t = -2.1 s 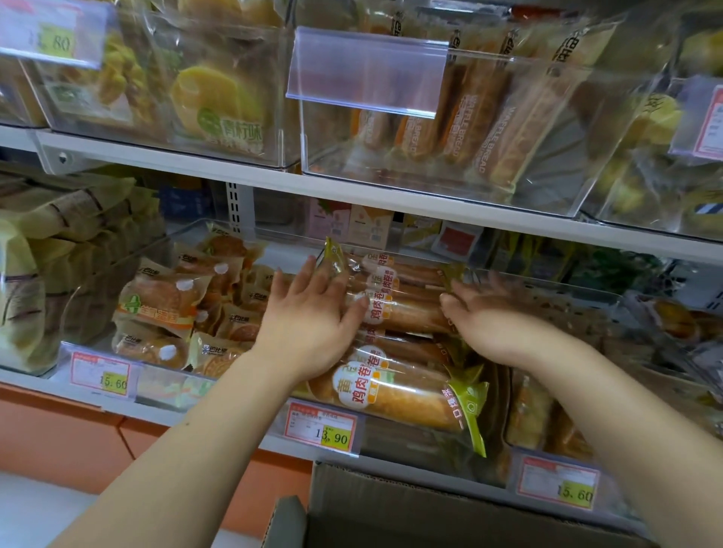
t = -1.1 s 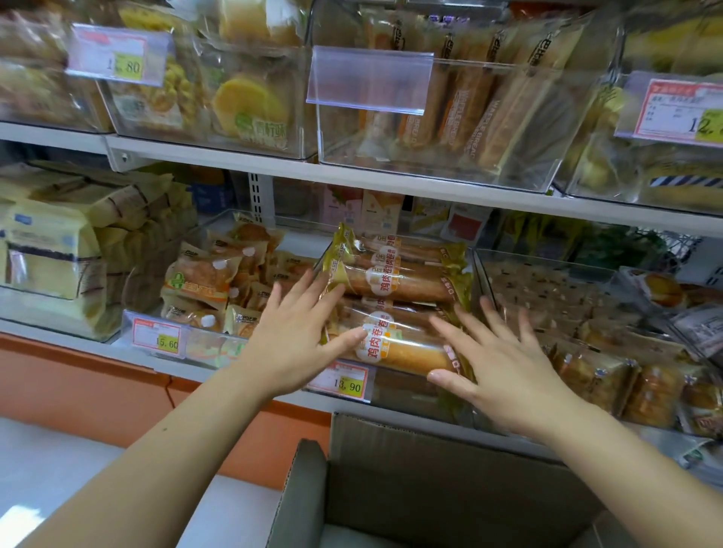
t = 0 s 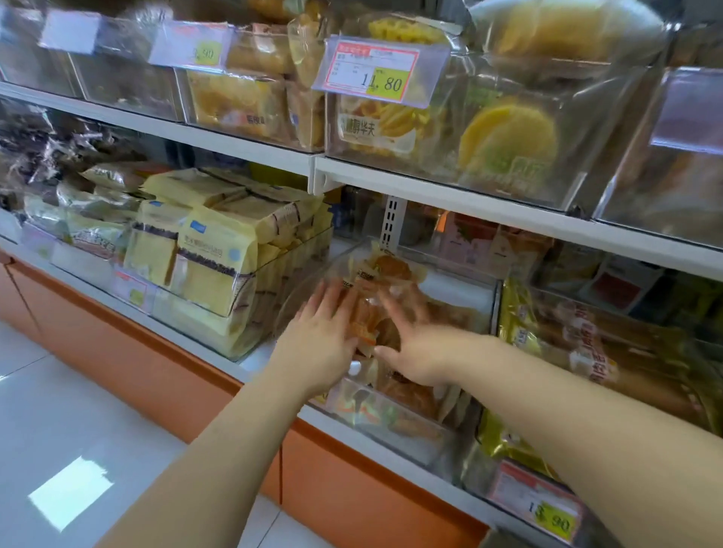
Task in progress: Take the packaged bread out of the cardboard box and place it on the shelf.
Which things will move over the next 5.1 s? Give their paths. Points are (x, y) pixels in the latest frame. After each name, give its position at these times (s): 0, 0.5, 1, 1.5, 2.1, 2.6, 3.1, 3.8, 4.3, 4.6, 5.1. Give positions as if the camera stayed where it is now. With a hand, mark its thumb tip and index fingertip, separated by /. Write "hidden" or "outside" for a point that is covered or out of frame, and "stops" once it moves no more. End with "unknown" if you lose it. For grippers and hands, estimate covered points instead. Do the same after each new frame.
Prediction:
left hand: (361, 331)/(356, 281) (362, 344)/(361, 275) (334, 332)/(342, 288) (331, 338)/(338, 302) (341, 336)/(341, 293) (347, 339)/(340, 290) (359, 340)/(356, 286) (372, 346)/(370, 283) (375, 351)/(368, 281) (373, 352)/(369, 283) (349, 356)/(352, 287)
right hand: (373, 348)/(381, 285) (363, 356)/(377, 286) (398, 366)/(396, 329) (355, 344)/(380, 285) (378, 348)/(393, 325) (410, 369)/(410, 330) (424, 307)/(420, 286) (448, 296)/(435, 278) (430, 311)/(418, 275) (411, 331)/(413, 294) (408, 357)/(412, 324)

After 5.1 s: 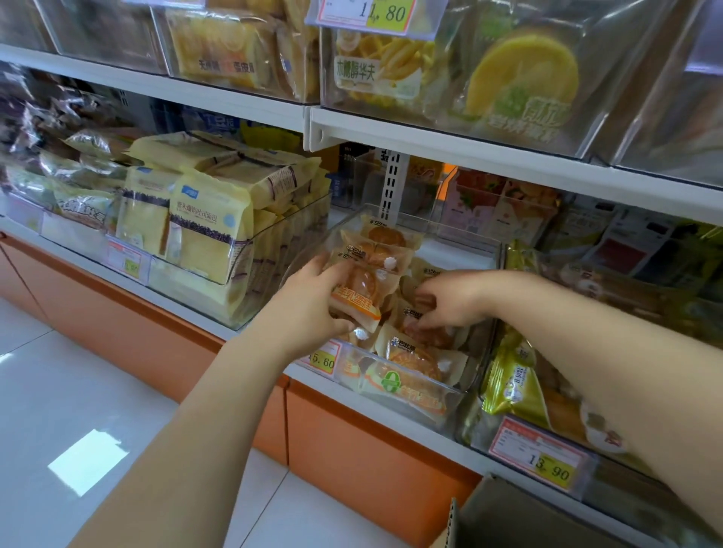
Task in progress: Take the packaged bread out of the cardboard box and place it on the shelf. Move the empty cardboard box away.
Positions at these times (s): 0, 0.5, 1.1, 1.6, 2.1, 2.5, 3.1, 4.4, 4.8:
open cardboard box: (525, 520) (525, 520) (525, 520) outside outside outside outside outside outside
left hand: (351, 322)/(353, 253) (525, 416)/(528, 329) outside outside/(478, 543) outside/(436, 543) outside/(342, 496) (70, 543)/(123, 439) unknown
right hand: (411, 323)/(414, 291) (666, 431)/(625, 368) outside outside outside outside outside/(470, 528) outside outside

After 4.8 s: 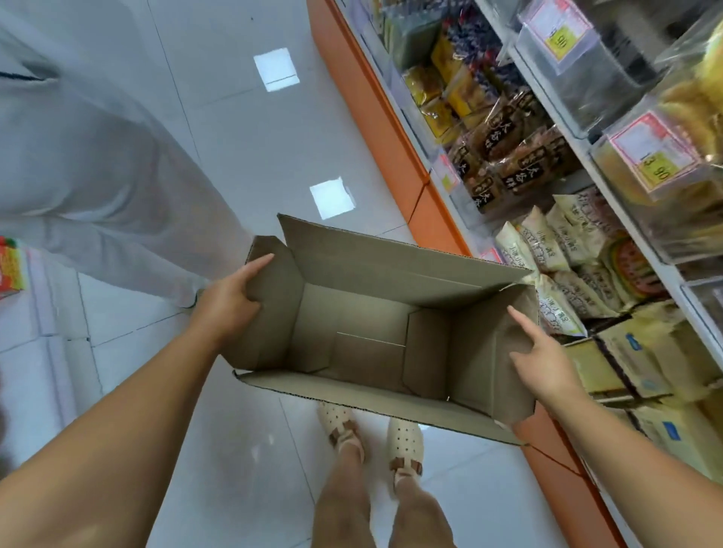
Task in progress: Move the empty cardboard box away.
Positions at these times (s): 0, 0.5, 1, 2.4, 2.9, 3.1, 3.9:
open cardboard box: (378, 333) (359, 245) (336, 167) outside outside outside outside
left hand: (254, 299)/(270, 252) (257, 199)/(274, 156) (237, 120)/(259, 80) outside outside outside outside
right hand: (519, 357)/(508, 308) (487, 278)/(488, 236) (437, 199)/(442, 166) outside outside outside outside

